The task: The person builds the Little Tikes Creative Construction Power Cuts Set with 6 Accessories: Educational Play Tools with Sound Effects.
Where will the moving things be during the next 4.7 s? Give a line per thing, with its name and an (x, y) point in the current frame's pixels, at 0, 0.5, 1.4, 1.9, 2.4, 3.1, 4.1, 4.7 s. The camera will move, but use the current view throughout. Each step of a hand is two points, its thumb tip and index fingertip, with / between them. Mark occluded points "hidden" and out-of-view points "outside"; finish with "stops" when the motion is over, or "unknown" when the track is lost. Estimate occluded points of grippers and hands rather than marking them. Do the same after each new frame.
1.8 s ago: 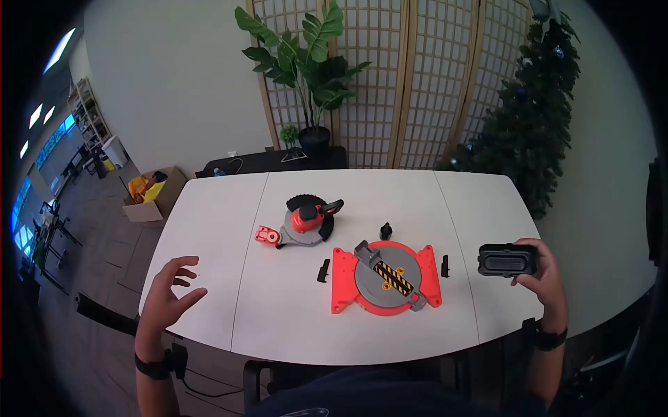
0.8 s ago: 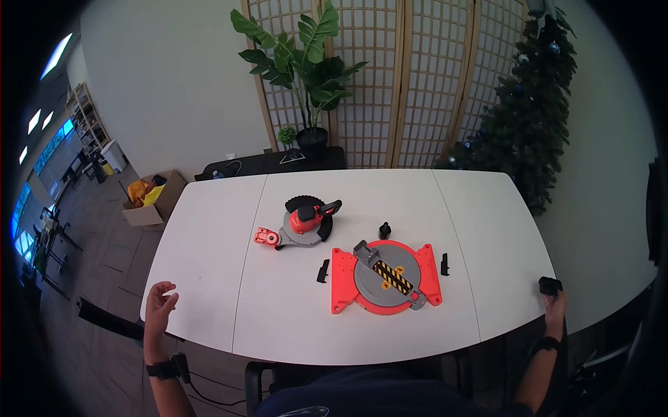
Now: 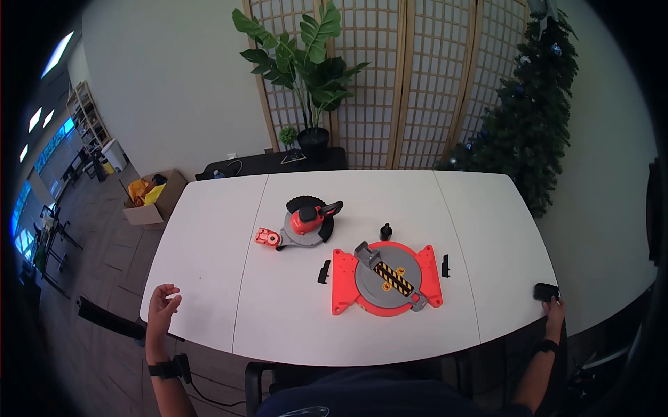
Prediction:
left hand: (178, 294)/(172, 283) (179, 295)/(173, 284) (213, 274)/(210, 269) (262, 249)/(253, 239) (277, 250)/(275, 222) (282, 245)/(279, 228) (284, 232)/(278, 216) (322, 276)/(328, 252)
right hand: (553, 292)/(553, 293) (554, 292)/(556, 292) (505, 247)/(507, 243) (433, 270)/(437, 253) (421, 309)/(410, 254) (423, 311)/(407, 258) (413, 238)/(412, 228) (393, 235)/(383, 228)

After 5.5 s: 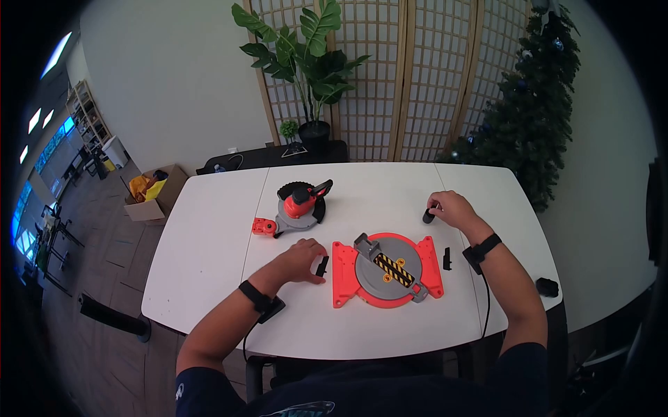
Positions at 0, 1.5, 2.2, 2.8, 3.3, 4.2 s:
red saw base with gray turntable: (388, 270) (389, 271) (377, 262) (362, 260) stops
black screw knob: (429, 216) (443, 223) stops
left hand: (320, 281)/(324, 255) (335, 293)/(340, 243) (335, 289)/(335, 236) (323, 286)/(318, 233) (341, 244)/(327, 231) (353, 233)/(353, 216)
right hand: (431, 208)/(432, 204) (435, 295)/(414, 243) (423, 285)/(404, 238) (405, 278)/(387, 234) stops

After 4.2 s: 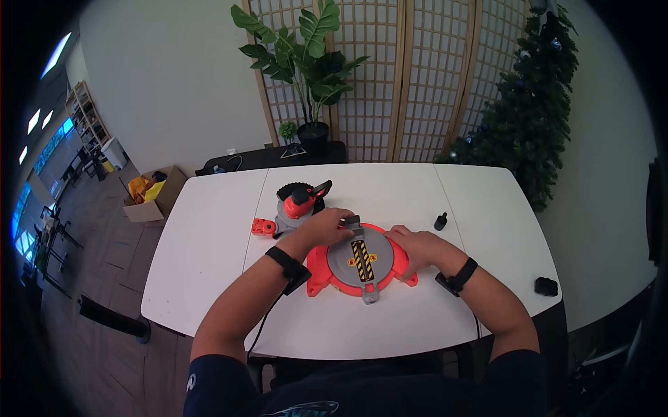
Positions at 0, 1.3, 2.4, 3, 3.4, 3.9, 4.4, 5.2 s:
black plastic fence piece: hidden hidden hidden (447, 265) (448, 262) (445, 253) (404, 230) (390, 237)
left hand: (351, 232)/(352, 215) (354, 231)/(356, 214) (341, 272)/(340, 229) (331, 285)/(330, 232) (330, 289)/(324, 232) (330, 289)/(323, 233) (350, 254)/(346, 220) (352, 251)/(344, 222)
right hand: (405, 278)/(388, 235) (406, 279)/(388, 233) (408, 281)/(389, 233) (413, 269)/(403, 227) (443, 265)/(448, 248) (448, 259)/(447, 246) (408, 233)/(403, 223) (397, 236)/(393, 231)

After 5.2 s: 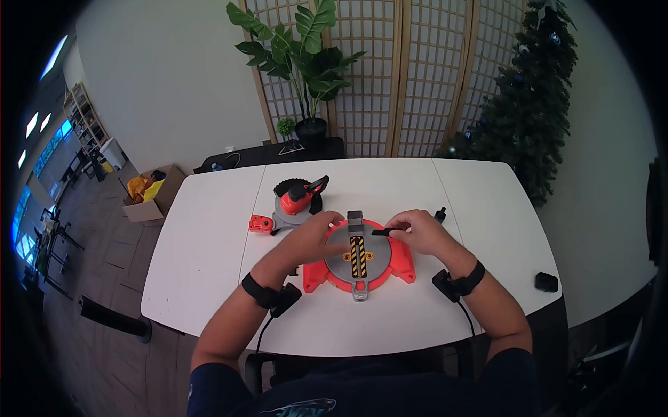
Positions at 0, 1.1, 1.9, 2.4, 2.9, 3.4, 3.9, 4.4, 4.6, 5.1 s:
black plastic fence piece: (293, 271) (293, 271) (293, 271) (293, 271) (293, 271) (286, 254) (307, 226) (325, 234) (328, 238) (328, 243)
left hand: (348, 247)/(340, 218) (321, 283)/(328, 234) (322, 287)/(328, 230) (296, 256)/(294, 241) (300, 268)/(278, 260) (291, 258)/(280, 256) (305, 223)/(304, 226) (318, 231)/(319, 228) (319, 236)/(320, 233) (319, 243)/(320, 237)

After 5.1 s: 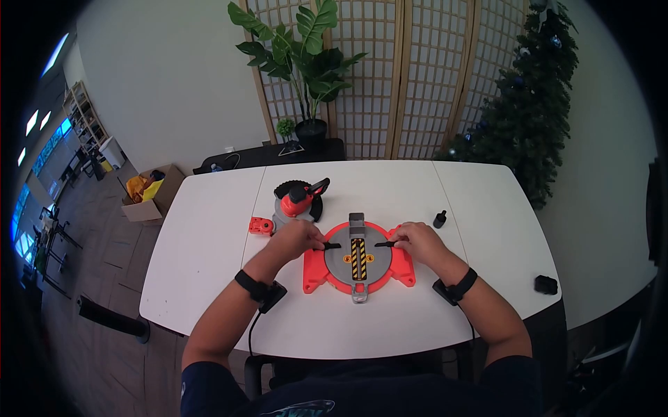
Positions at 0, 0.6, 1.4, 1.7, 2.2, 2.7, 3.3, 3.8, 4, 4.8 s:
left hand: (320, 245)/(321, 239) (321, 249)/(321, 242) (321, 249)/(321, 242) (322, 249)/(323, 242) (328, 279)/(330, 235) (331, 280)/(331, 234) (328, 246)/(329, 233) (305, 222)/(298, 205) (300, 211)/(291, 192) (300, 205)/(295, 186)
right hand: (397, 242)/(394, 237) (398, 242)/(394, 238) (397, 241)/(393, 239) (396, 241)/(392, 238) (390, 248)/(391, 240) (384, 265)/(390, 239) (398, 241)/(387, 237) (414, 228)/(413, 215) (428, 220)/(428, 205) (435, 228)/(432, 217)

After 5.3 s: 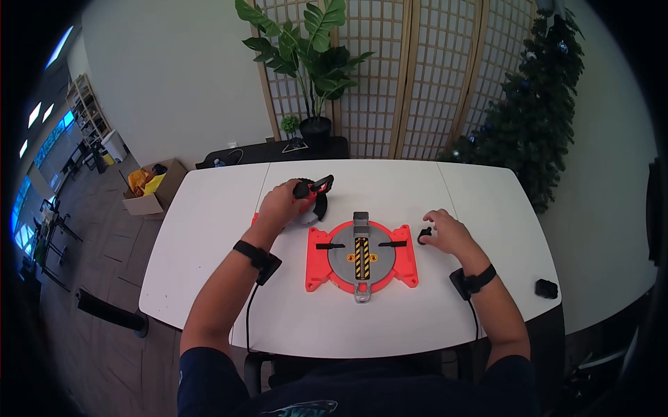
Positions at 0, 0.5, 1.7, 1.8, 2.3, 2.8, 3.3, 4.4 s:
red, gray and black toy saw head: (304, 203) (328, 186) (376, 213) (378, 215) (376, 221) (368, 214) (367, 209) (371, 196)
left hand: (306, 202)/(299, 183) (317, 205)/(327, 182) (334, 219)/(318, 197) (334, 223)/(319, 204) (338, 231)/(326, 222) (337, 219)/(322, 219) (338, 212)/(324, 207) (356, 218)/(359, 207)
right hand: (425, 238)/(427, 221) (396, 220)/(389, 219) (425, 198)/(418, 225) (425, 199)/(417, 224) (425, 212)/(423, 224) (411, 244)/(412, 223) (387, 219)/(412, 218) (367, 193)/(403, 185)

